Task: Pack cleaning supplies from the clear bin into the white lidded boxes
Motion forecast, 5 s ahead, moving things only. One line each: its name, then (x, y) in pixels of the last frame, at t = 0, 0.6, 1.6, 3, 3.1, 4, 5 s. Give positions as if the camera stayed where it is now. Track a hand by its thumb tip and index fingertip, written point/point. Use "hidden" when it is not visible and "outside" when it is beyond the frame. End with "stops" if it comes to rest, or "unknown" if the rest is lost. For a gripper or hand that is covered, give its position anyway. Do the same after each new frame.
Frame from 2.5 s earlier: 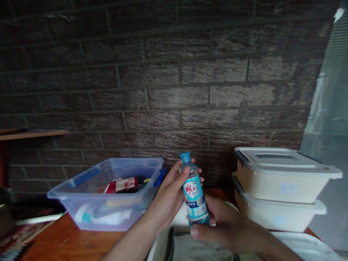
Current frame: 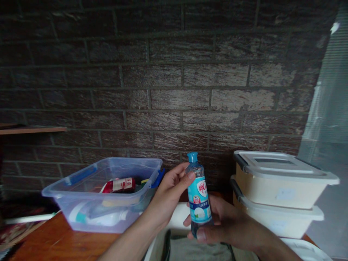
blue-labeled dish soap bottle: (198, 196) (198, 195) (196, 197) (194, 195) (194, 195) (191, 196) (190, 194)
left hand: (195, 173)/(199, 168) (196, 172)/(200, 167) (193, 169)/(196, 163) (190, 168)/(192, 161) (190, 168)/(192, 161) (188, 167)/(192, 161) (187, 166)/(185, 160)
right hand: (202, 244)/(190, 209) (200, 239)/(190, 210) (198, 240)/(189, 209) (197, 236)/(189, 209) (197, 237)/(187, 207) (202, 236)/(192, 223) (196, 240)/(191, 207)

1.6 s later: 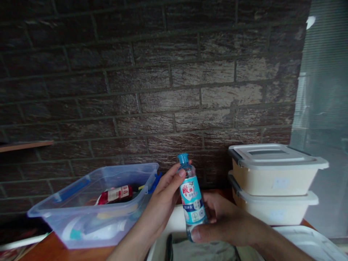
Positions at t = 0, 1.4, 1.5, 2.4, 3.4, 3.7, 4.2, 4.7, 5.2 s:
left hand: (186, 169)/(190, 162) (183, 168)/(186, 161) (183, 168)/(186, 161) (181, 167)/(185, 161) (180, 167)/(179, 161) (180, 170)/(181, 164) stops
right hand: (196, 242)/(187, 210) (195, 238)/(187, 210) (195, 239)/(185, 208) (199, 237)/(190, 225) (194, 242)/(188, 209) (200, 239)/(193, 227) (194, 244)/(187, 213) (194, 236)/(192, 213) (198, 238)/(193, 219)

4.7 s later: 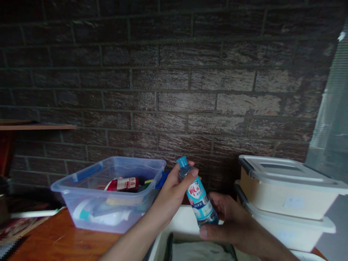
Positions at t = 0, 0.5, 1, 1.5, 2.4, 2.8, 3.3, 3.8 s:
blue-labeled dish soap bottle: (198, 194) (198, 198) (199, 193) (203, 189) (212, 203) (214, 207) (213, 207) (202, 195)
left hand: (196, 169)/(194, 164) (198, 172)/(194, 163) (199, 174)/(196, 163) (204, 181)/(208, 174) (221, 217)/(219, 193) (214, 217)/(219, 195) (216, 218)/(220, 196) (203, 174)/(204, 184)
right hand: (203, 237)/(200, 214) (208, 239)/(201, 220) (209, 233)/(196, 213) (215, 229)/(200, 206) (210, 214)/(203, 194) (214, 212)/(211, 201) (213, 213)/(208, 198) (207, 222)/(197, 214)

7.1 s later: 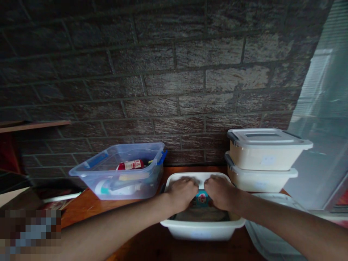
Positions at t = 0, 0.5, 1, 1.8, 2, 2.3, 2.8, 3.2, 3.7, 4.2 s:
yellow and green sponge: (151, 162) (151, 162) (151, 162) (151, 162) (151, 162) (151, 162) (148, 161) (180, 147) (199, 149) (201, 156)
left hand: (190, 198)/(194, 192) (189, 194)/(195, 195) (190, 200)/(193, 199) (142, 155)/(139, 159) (136, 167)/(136, 165) (150, 160)/(150, 159) (156, 149)/(157, 148) (179, 150)/(176, 147) (195, 155)/(196, 144) (195, 158)/(196, 150)
right hand: (212, 199)/(210, 193) (213, 198)/(211, 196) (213, 199)/(212, 197) (172, 160)/(180, 165) (158, 157)/(162, 158) (157, 153)/(159, 152) (166, 151)/(167, 151) (194, 139)/(188, 135) (206, 162)/(204, 143) (207, 156)/(201, 149)

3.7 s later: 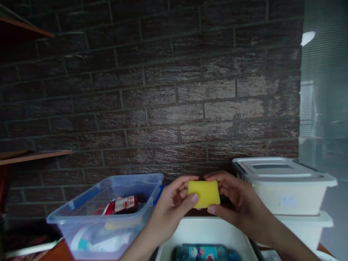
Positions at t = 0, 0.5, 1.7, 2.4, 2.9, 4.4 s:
yellow and green sponge: (203, 194) (206, 205) (209, 203) (203, 198) (206, 210) (202, 196)
left hand: (200, 199)/(200, 182) (199, 206)/(200, 194) (202, 220)/(199, 194) (198, 207)/(193, 182) (202, 215)/(201, 201) (192, 196)/(198, 180)
right hand: (213, 211)/(209, 183) (214, 202)/(206, 191) (215, 192)/(205, 182) (207, 208)/(202, 188) (210, 220)/(202, 192) (215, 199)/(210, 186)

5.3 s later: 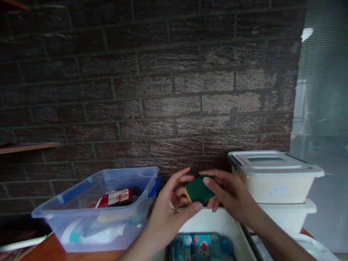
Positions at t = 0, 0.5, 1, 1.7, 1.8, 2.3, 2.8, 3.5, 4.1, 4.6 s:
yellow and green sponge: (200, 191) (202, 190) (201, 192) (203, 193) (204, 193) (206, 195) (200, 191) (198, 194) (198, 187) (198, 195)
left hand: (201, 203)/(193, 173) (198, 201)/(195, 176) (193, 192)/(194, 181) (191, 189)/(194, 186) (191, 190)/(195, 186) (192, 194)/(198, 190) (197, 200)/(197, 182) (191, 193)/(196, 185) (195, 198)/(193, 176) (191, 195)/(197, 185)
right hand: (206, 181)/(200, 176) (202, 203)/(196, 182) (207, 192)/(197, 181) (210, 188)/(201, 184) (211, 186)/(201, 183) (211, 187)/(202, 186) (203, 202)/(197, 182) (208, 192)/(199, 181) (206, 196)/(199, 175) (205, 192)/(196, 181)

